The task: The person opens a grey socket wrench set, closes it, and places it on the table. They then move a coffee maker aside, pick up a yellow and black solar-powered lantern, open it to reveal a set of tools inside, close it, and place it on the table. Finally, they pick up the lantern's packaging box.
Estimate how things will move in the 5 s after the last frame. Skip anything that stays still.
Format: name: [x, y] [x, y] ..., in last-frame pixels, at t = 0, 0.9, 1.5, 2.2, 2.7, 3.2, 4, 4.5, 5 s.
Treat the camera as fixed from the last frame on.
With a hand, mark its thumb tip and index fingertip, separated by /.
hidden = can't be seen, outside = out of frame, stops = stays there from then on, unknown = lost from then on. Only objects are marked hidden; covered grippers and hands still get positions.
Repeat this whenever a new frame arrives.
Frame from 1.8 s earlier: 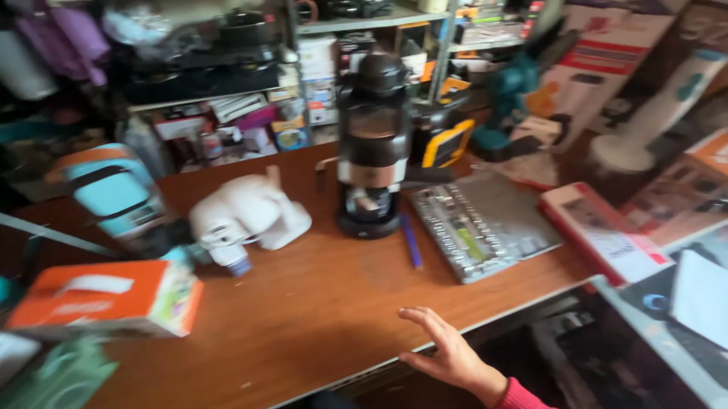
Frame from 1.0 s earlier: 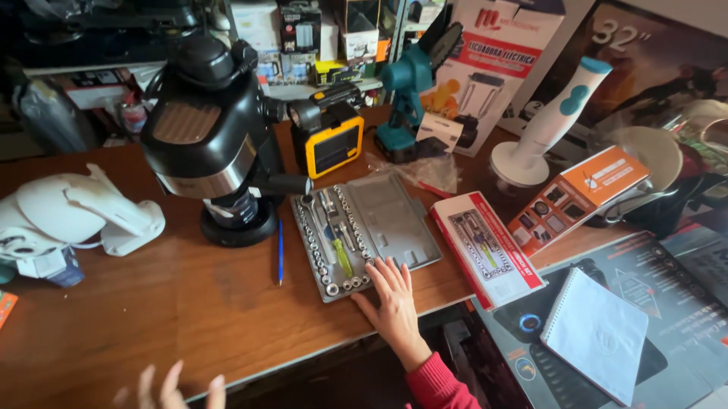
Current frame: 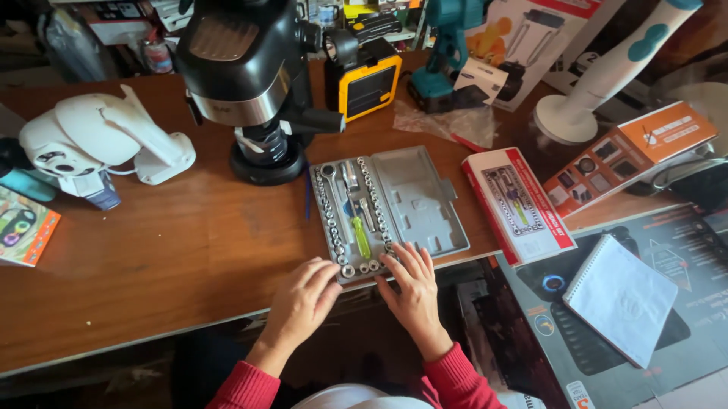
grey socket wrench set case: [387, 212] [381, 218] [342, 215] [348, 222] [353, 220] stops
blue pen: [307, 193] [230, 210] [177, 228] stops
silver ratchet wrench: [337, 201] [337, 201] [337, 201] [337, 201] [337, 201] [337, 201] [341, 257] [338, 251] [337, 257]
left hand: [339, 284]/[337, 263] [217, 241]/[219, 233] [270, 224]/[265, 208] [300, 278]/[274, 246] [298, 284]/[285, 256] [296, 264]/[298, 236] [298, 257]/[304, 245] [301, 248]/[305, 238] [294, 254]/[299, 243]
right hand: [379, 274]/[382, 255] [392, 283]/[395, 261] [373, 281]/[374, 252] [407, 235]/[408, 216] [410, 239]/[408, 228] [409, 237]/[409, 225] [410, 235]/[410, 224] stops

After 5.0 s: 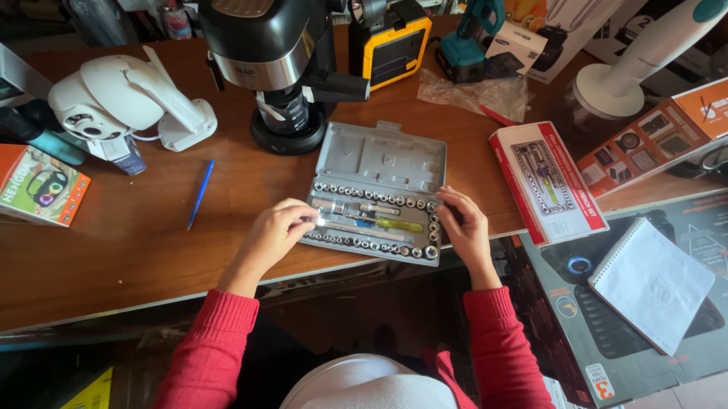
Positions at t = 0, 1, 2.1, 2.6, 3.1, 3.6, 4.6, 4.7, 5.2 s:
grey socket wrench set case: [377, 193] [374, 193] [374, 193] [374, 193] [374, 193] [387, 193] [416, 189] [418, 189] [422, 196]
silver ratchet wrench: [357, 229] [345, 219] [349, 230] [360, 233] [402, 233] stops
left hand: [314, 226]/[318, 214] [307, 207]/[308, 200] [308, 218]/[312, 213] [312, 226]/[317, 218] [312, 245]/[295, 213] [334, 257]/[322, 232] [359, 257]/[346, 236] stops
right hand: [436, 209]/[435, 197] [377, 228]/[379, 220] [372, 234]/[373, 231] [400, 245]/[402, 239] [445, 203]/[460, 181] [441, 179]/[455, 167] [477, 183]/[482, 158] [477, 184]/[480, 160] [482, 187]/[489, 167]

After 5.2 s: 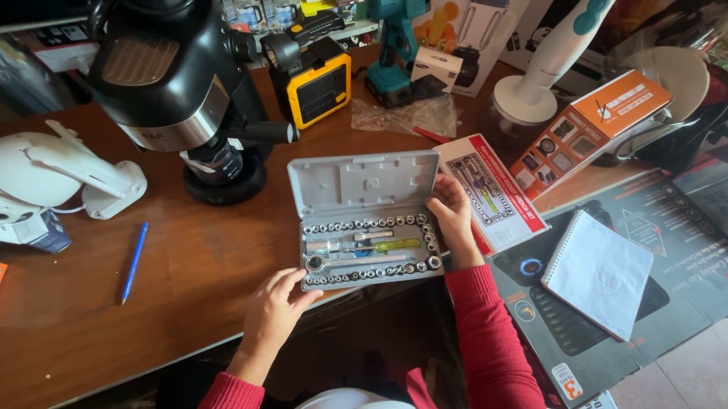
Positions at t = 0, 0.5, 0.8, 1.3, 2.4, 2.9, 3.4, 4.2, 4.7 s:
grey socket wrench set case: [367, 222] [369, 244] [368, 247] [367, 249] [286, 245] [285, 245] [286, 245] [286, 242] [283, 239]
left hand: [319, 293]/[303, 273] [322, 294]/[282, 247] [319, 289]/[326, 241] [330, 286]/[342, 259] [259, 298]/[246, 272] [250, 303]/[235, 273] [248, 303]/[245, 282] [253, 299]/[252, 279] [252, 290]/[247, 272]
right hand: [427, 201]/[431, 181] [429, 215]/[440, 206] [423, 231]/[437, 226] [444, 270]/[425, 255] [329, 263]/[317, 249] [328, 261]/[316, 248] [327, 264]/[317, 251] [302, 282]/[294, 239] [302, 280]/[292, 234]

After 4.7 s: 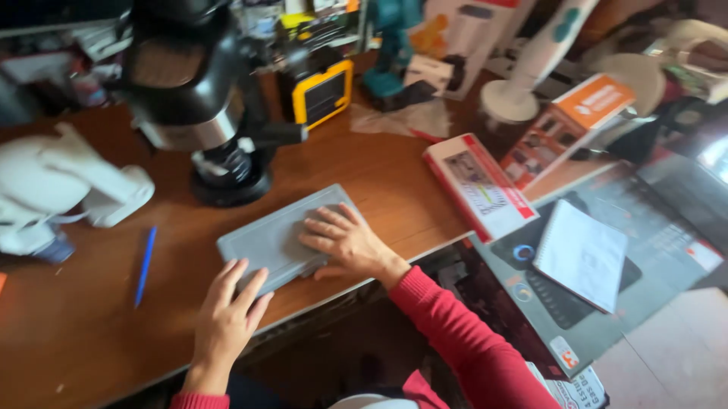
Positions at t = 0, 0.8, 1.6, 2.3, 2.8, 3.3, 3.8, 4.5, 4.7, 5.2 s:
grey socket wrench set case: [291, 241] [281, 245] [349, 227] [414, 182] [421, 166] stops
black coffee maker: [196, 97] [196, 97] [196, 97] [196, 97] [196, 97] [196, 97] [196, 72] [200, 58] [203, 63] [202, 91]
left hand: [269, 290]/[264, 272] [274, 303]/[226, 267] [304, 231]/[317, 199] [312, 247]/[308, 218] [233, 282]/[199, 255] [199, 267]/[145, 250] [170, 256]/[118, 237] [255, 181]/[208, 155] [255, 191]/[210, 170] [246, 216]/[209, 186]
right hand: [315, 278]/[303, 235] [342, 269]/[339, 226] [384, 277]/[372, 258] [416, 240]/[425, 206] [270, 242]/[285, 199] [289, 136]/[288, 131] [279, 109]/[276, 116] [275, 92]/[261, 98] [279, 93]/[262, 94] [292, 110]/[278, 109]

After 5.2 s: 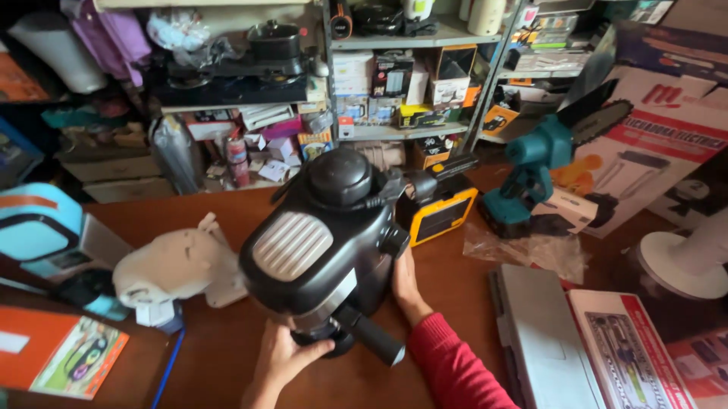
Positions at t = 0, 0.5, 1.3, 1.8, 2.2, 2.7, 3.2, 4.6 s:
black coffee maker: [324, 248] [327, 249] [325, 249] [302, 265] [291, 272] [294, 269] [300, 272] [287, 254]
left hand: [329, 347]/[303, 303] [342, 350]/[299, 300] [344, 358]/[292, 300] [338, 397]/[278, 339] [332, 384]/[280, 336] [332, 379]/[279, 330] [335, 369]/[274, 320] [314, 374]/[273, 319]
right hand: [401, 241]/[386, 234] [400, 251]/[389, 244] [394, 234]/[378, 238] [362, 233]/[346, 244] [404, 245]/[377, 240] [396, 312]/[393, 286] [353, 365]/[382, 303] [317, 363]/[353, 284]

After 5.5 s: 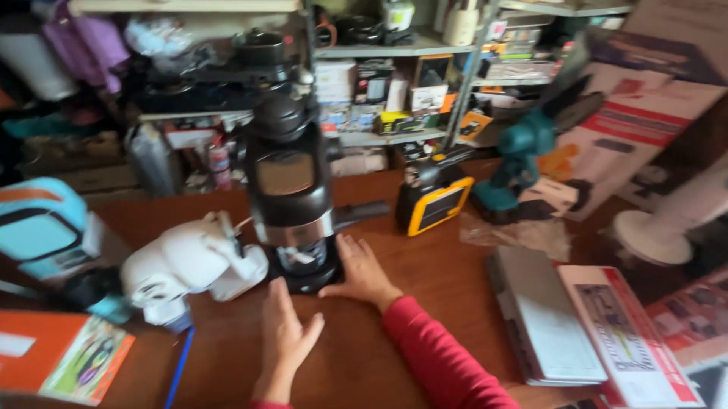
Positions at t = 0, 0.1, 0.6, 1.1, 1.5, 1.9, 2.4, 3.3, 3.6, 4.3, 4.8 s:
yellow and black solar lantern: [436, 194] [436, 194] [436, 194] [452, 211] [398, 306] [366, 331] [365, 335] [364, 350] stops
left hand: [318, 316]/[281, 280] [314, 318]/[284, 286] [434, 230]/[392, 193] [441, 239]/[411, 210] [391, 345]/[356, 309] [353, 369]/[319, 324] [365, 371]/[320, 328] [364, 382]/[326, 336] [372, 377]/[326, 341] [362, 379]/[326, 332] [374, 371]/[304, 344]
right hand: [324, 298]/[338, 236] [335, 301]/[346, 243] [408, 307]/[416, 272] [465, 267]/[474, 259] [464, 285]/[474, 260] [401, 324]/[399, 284] [367, 356]/[371, 332] [376, 350]/[368, 314] [369, 353]/[364, 319] [365, 335]/[365, 330] [372, 324]/[376, 316]

